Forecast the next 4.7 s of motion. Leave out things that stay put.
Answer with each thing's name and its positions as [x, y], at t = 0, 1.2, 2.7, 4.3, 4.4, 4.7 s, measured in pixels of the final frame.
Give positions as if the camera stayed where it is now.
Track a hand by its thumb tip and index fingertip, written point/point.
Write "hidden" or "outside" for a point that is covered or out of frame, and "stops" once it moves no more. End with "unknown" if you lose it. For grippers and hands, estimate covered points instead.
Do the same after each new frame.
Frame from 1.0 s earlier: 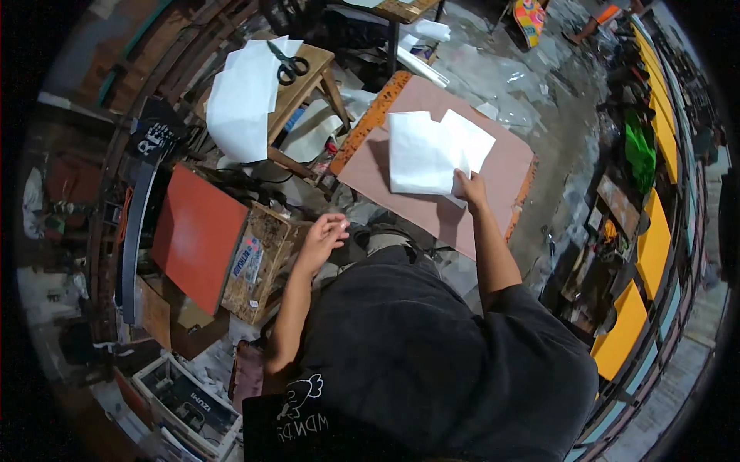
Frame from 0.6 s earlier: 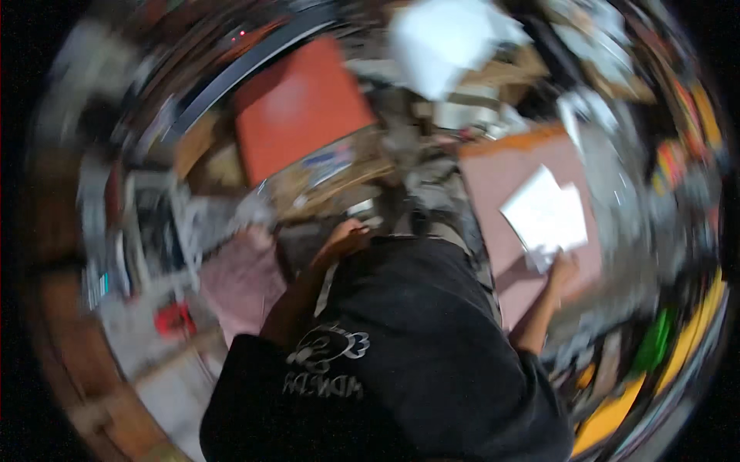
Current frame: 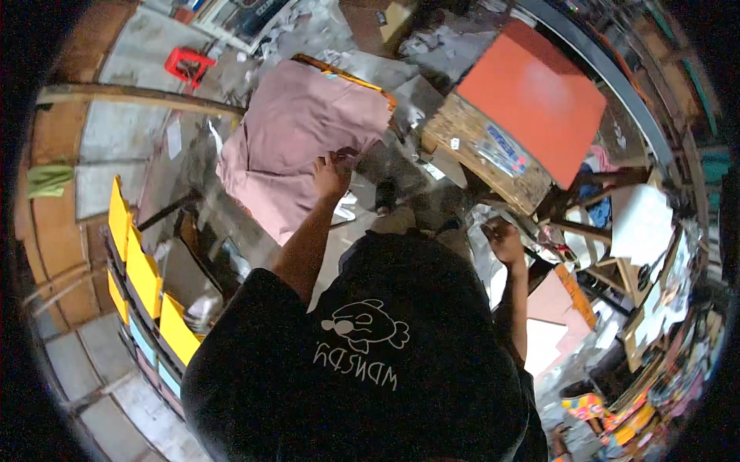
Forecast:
dusty pink fabric with bunny print: [301, 139] [174, 140] [182, 119] [406, 370] [414, 365] [428, 353]
left hand: [350, 169]/[334, 156] [290, 170]/[288, 173] [268, 181]/[267, 166] [316, 142]/[326, 127] [331, 137]/[337, 130] [338, 181]/[343, 182]
right hand: [485, 230]/[488, 224] [309, 168]/[305, 162] [403, 85]/[393, 83] [544, 298]/[541, 279] [514, 291]/[522, 283] [466, 319]/[463, 320]

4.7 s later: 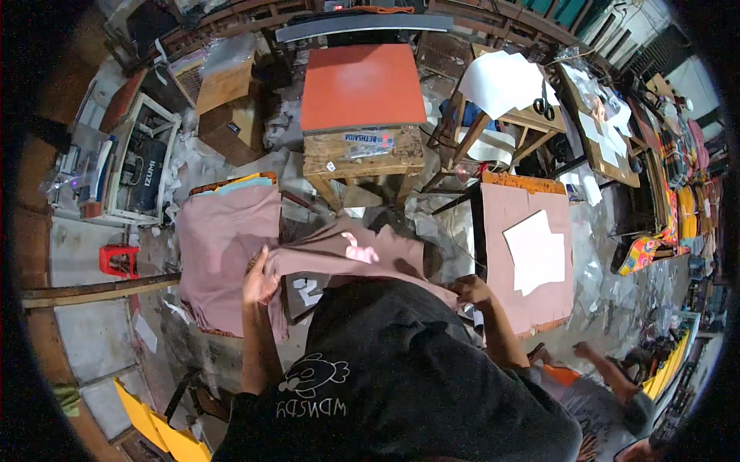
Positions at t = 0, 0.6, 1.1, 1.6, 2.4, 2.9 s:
dusty pink fabric with bunny print: [358, 254] [365, 234] [351, 156] [342, 56] [356, 92] [360, 103]
left hand: [265, 248]/[269, 246] [250, 242]/[253, 240] [219, 92]/[228, 90] [230, 74]/[238, 69] [269, 133]/[271, 142] [274, 148]/[274, 158]
right hand: [454, 277]/[455, 281] [464, 240]/[458, 246] [496, 83]/[487, 84] [470, 53]/[461, 56] [449, 117]/[446, 125] [451, 136]/[449, 145]

